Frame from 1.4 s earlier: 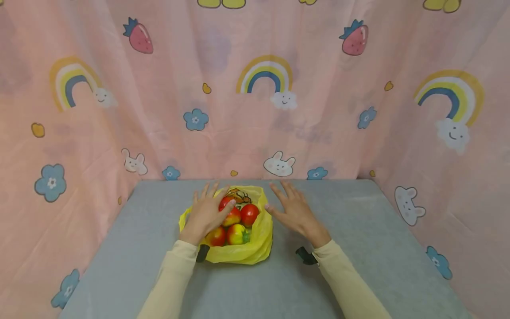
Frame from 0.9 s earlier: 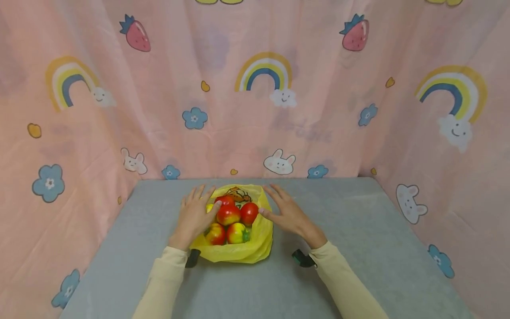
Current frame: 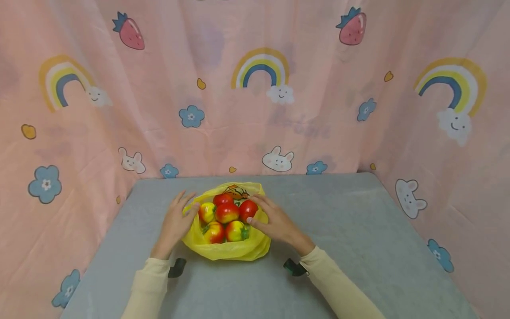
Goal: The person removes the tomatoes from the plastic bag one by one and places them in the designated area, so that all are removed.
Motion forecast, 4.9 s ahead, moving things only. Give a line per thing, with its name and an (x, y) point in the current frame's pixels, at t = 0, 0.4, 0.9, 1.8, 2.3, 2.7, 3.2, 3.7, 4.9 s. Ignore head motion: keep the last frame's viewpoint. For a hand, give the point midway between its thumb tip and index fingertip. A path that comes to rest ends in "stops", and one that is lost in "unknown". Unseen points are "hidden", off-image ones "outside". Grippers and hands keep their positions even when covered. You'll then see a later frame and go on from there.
red and yellow tomato: (236, 231) (236, 231) (236, 231) (236, 231) (234, 233) (234, 232) (235, 230) (236, 225) (250, 204)
left hand: (205, 198) (205, 207) (203, 213) stops
right hand: (255, 208) (253, 213) (249, 218) (242, 229) (241, 232) (241, 231) (241, 228) (242, 222) (258, 203)

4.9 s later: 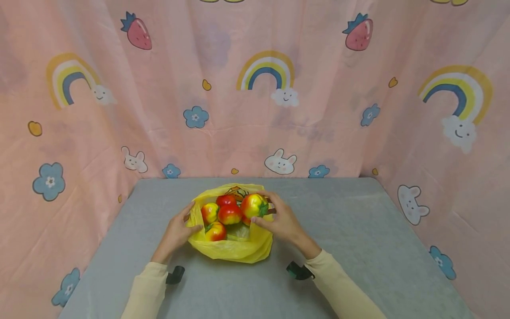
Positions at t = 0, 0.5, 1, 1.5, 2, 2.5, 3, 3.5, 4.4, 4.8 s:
red and yellow tomato: (254, 206) (263, 200) (269, 197) (278, 193) (285, 191) (292, 189) (294, 189) (295, 191) (293, 196) (291, 196)
right hand: (261, 205) (268, 199) (276, 194) (284, 191) (291, 188) (296, 186) (299, 185) (301, 188) stops

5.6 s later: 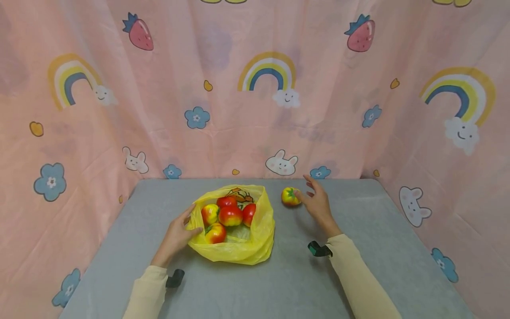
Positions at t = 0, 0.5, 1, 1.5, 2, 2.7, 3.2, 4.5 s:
right hand: (306, 182) (301, 179) (292, 181) (277, 188) (260, 198) (247, 207) (241, 211) (238, 216)

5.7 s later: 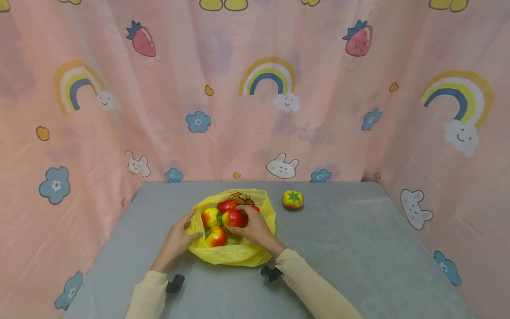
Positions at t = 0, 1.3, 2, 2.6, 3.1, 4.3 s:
red and yellow tomato: (233, 220) (238, 213) (250, 211) (256, 213) (263, 211) (279, 206)
right hand: (241, 218) (246, 211) (257, 210) (265, 210) (271, 208) (286, 204)

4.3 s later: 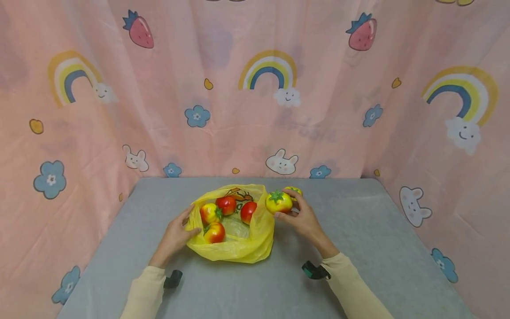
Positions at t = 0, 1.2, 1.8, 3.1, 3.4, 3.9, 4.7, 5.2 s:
red and yellow tomato: (279, 203) (295, 199) (305, 198) (316, 195) stops
right hand: (286, 201) (301, 198) (310, 194) (322, 192) (323, 192) (320, 192) (324, 180) (309, 181)

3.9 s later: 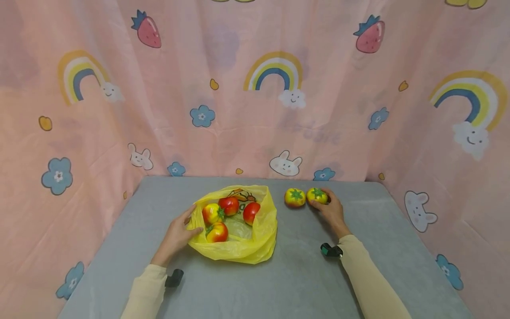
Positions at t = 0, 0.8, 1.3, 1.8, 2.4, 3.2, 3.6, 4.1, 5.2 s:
right hand: (324, 194) (328, 183) (313, 183) (295, 190) (270, 197) (240, 210) (233, 216) (227, 222) (227, 225)

